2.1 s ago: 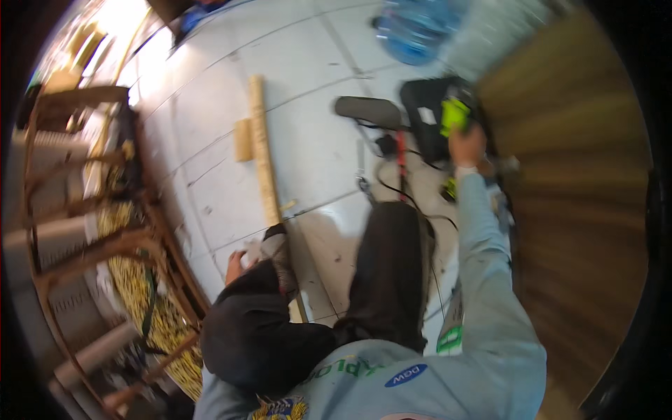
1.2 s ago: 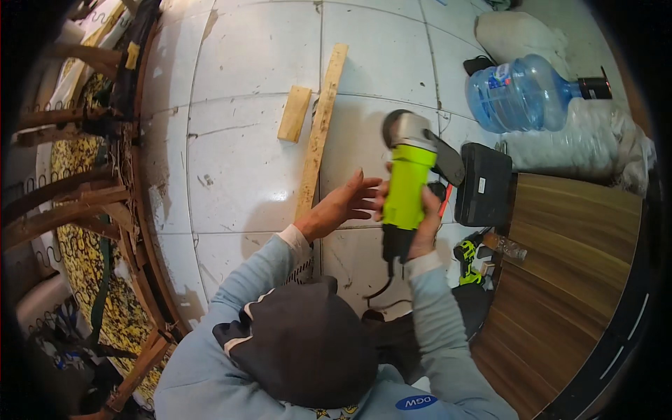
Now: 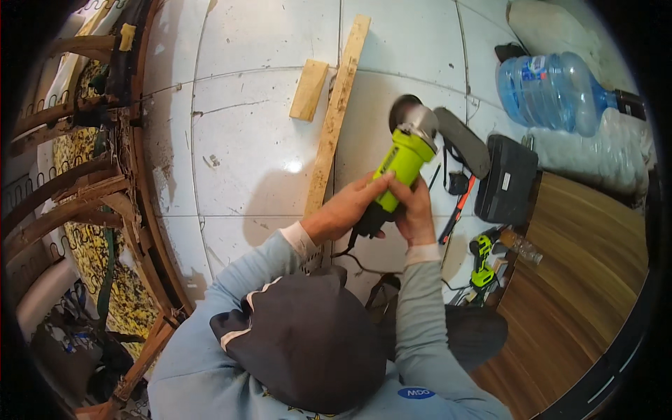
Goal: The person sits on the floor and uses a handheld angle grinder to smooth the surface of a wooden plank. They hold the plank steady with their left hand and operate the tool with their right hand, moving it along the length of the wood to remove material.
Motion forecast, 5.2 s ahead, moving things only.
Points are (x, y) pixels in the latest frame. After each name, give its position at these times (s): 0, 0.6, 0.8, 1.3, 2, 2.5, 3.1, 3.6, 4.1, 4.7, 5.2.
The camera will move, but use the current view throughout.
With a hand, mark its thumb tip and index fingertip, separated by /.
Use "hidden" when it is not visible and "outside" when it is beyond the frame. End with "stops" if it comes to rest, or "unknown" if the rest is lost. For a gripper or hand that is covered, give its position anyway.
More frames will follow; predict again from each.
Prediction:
lime green angle grinder: (402, 163) (412, 154) (410, 156) (379, 150) (364, 143) (362, 142) (363, 138) (363, 135) (364, 131) (367, 126) (367, 118)
left hand: (386, 172)/(394, 180) (381, 221)/(382, 161) (383, 224)/(385, 171) (386, 201)/(362, 174) (377, 189)/(346, 165) (373, 185)/(343, 163) (373, 183)/(343, 164) (374, 179)/(346, 163) (375, 173)/(346, 158) (379, 165)/(351, 149) (381, 158)/(356, 147)
right hand: (394, 176)/(390, 158) (409, 142)/(399, 142) (403, 147)/(397, 148) (376, 150)/(365, 154) (361, 144)/(353, 150) (357, 141)/(352, 146) (358, 138)/(351, 145) (358, 133)/(352, 141) (358, 131)/(355, 137) (362, 123)/(359, 126) (366, 114)/(358, 125)

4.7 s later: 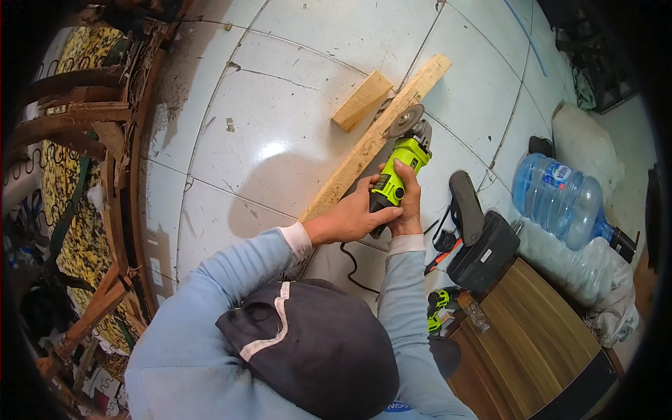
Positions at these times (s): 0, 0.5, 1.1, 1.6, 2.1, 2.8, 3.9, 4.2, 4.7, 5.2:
lime green angle grinder: (401, 166) (406, 160) (411, 155) (415, 147) (424, 157) (416, 148) (409, 150) (407, 151) (404, 153) (402, 156)
left hand: (401, 212)/(373, 178) (407, 208)/(379, 179) (411, 202)/(383, 172) (415, 192)/(386, 160) (420, 207)/(396, 174) (418, 194)/(390, 162) (404, 194)/(381, 161) (401, 197)/(378, 163) (398, 198)/(375, 164) (397, 201)/(374, 164)
right hand: (398, 162)/(390, 160) (406, 156)/(392, 160) (410, 151)/(400, 152) (414, 143)/(405, 142) (424, 156)/(413, 148) (416, 143)/(406, 144) (406, 145)/(399, 146) unknown

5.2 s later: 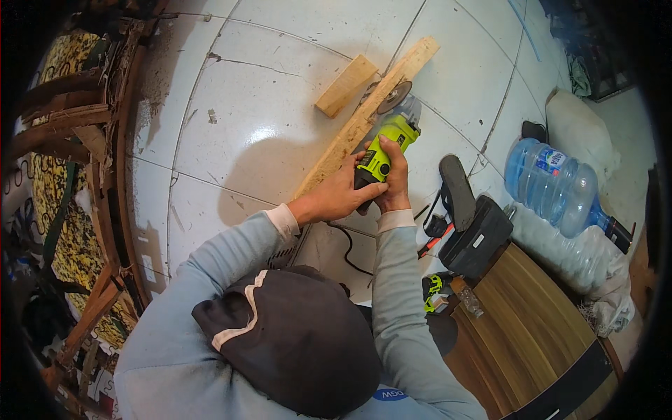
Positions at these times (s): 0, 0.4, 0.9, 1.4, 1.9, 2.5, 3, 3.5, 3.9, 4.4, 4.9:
lime green angle grinder: (388, 142) (386, 143) (384, 145) (383, 147) (380, 149) (380, 151) (379, 152) (381, 150) (384, 145) (386, 141) (390, 139)
left hand: (383, 188)/(360, 150) (379, 188)/(360, 151) (379, 190)/(357, 153) (378, 192)/(356, 159) (374, 193)/(354, 159) (373, 196)/(352, 160) (373, 196)/(353, 162) (376, 195)/(352, 164) (379, 189)/(358, 157) (381, 185)/(361, 150) (383, 184)/(361, 150)
right hand: (385, 137)/(373, 142) (383, 138)/(370, 143) (380, 140)/(371, 144) (378, 143)/(369, 146) (374, 143)/(365, 146) (374, 146)/(366, 147) (374, 146)/(365, 148) (376, 146)/(367, 149) (380, 140)/(370, 144) (382, 137)/(371, 142) (385, 135)/(375, 140)

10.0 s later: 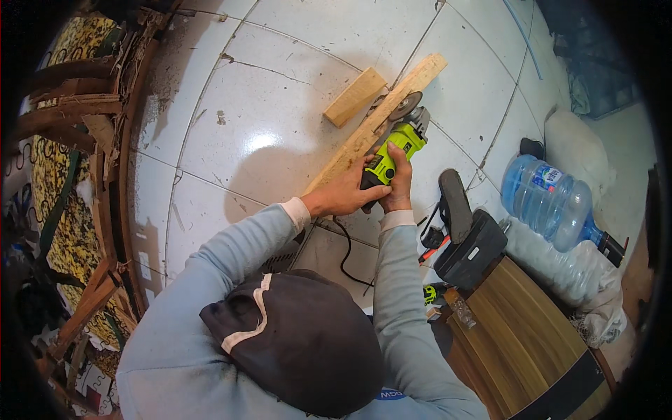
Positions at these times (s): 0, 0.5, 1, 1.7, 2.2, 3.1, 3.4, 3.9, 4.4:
lime green angle grinder: (396, 148) (394, 149) (392, 150) (389, 152) (385, 157) (383, 160) (384, 159) (387, 152) (382, 156)
left hand: (384, 190)/(372, 151) (386, 191)/(371, 158) (384, 192)/(369, 158) (381, 194)/(367, 161) (380, 199)/(365, 164) (378, 203)/(363, 168) (378, 202)/(360, 170) (379, 193)/(365, 164) (374, 198)/(356, 164)
right hand: (392, 144)/(384, 146) (389, 145)/(383, 146) (387, 145)/(380, 147) (382, 149)/(376, 151) (381, 153)/(372, 155) (378, 156)/(371, 157) (377, 154)/(371, 156) (381, 147)/(372, 148) (375, 152)/(369, 154)

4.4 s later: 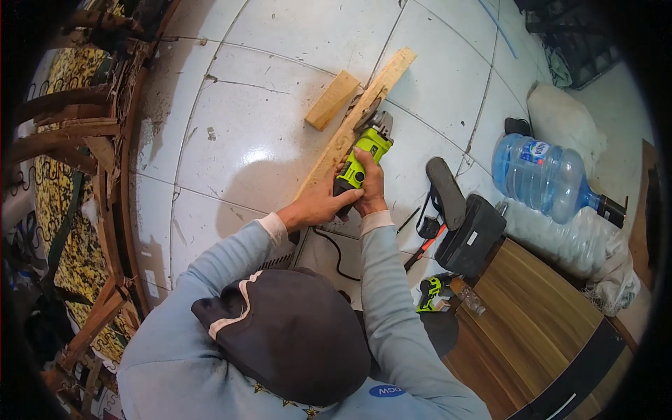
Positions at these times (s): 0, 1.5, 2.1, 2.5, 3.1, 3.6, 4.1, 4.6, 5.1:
lime green angle grinder: (364, 152) (367, 149) (365, 152) (365, 152) (372, 141) (369, 147) (363, 154) (409, 165) (503, 254)
long wooden plank: (345, 132) (345, 132) (345, 132) (345, 132) (345, 132) (345, 132) (345, 132) (345, 132) (346, 115)
left hand: (360, 192)/(341, 164) (365, 187)/(345, 163) (360, 190)/(342, 167) (360, 193)/(343, 171) (370, 180)/(352, 157) (366, 184)/(352, 162) (360, 191)/(346, 173) (385, 203)/(368, 175) (316, 192)/(300, 161)
right hand: (357, 149)/(352, 152) (360, 143)/(355, 149) (356, 148)/(352, 151) (356, 149)/(352, 153) (365, 136)/(359, 142) (361, 141)/(355, 146) (354, 148)/(350, 152) (411, 162)/(400, 156) (517, 250)/(506, 233)

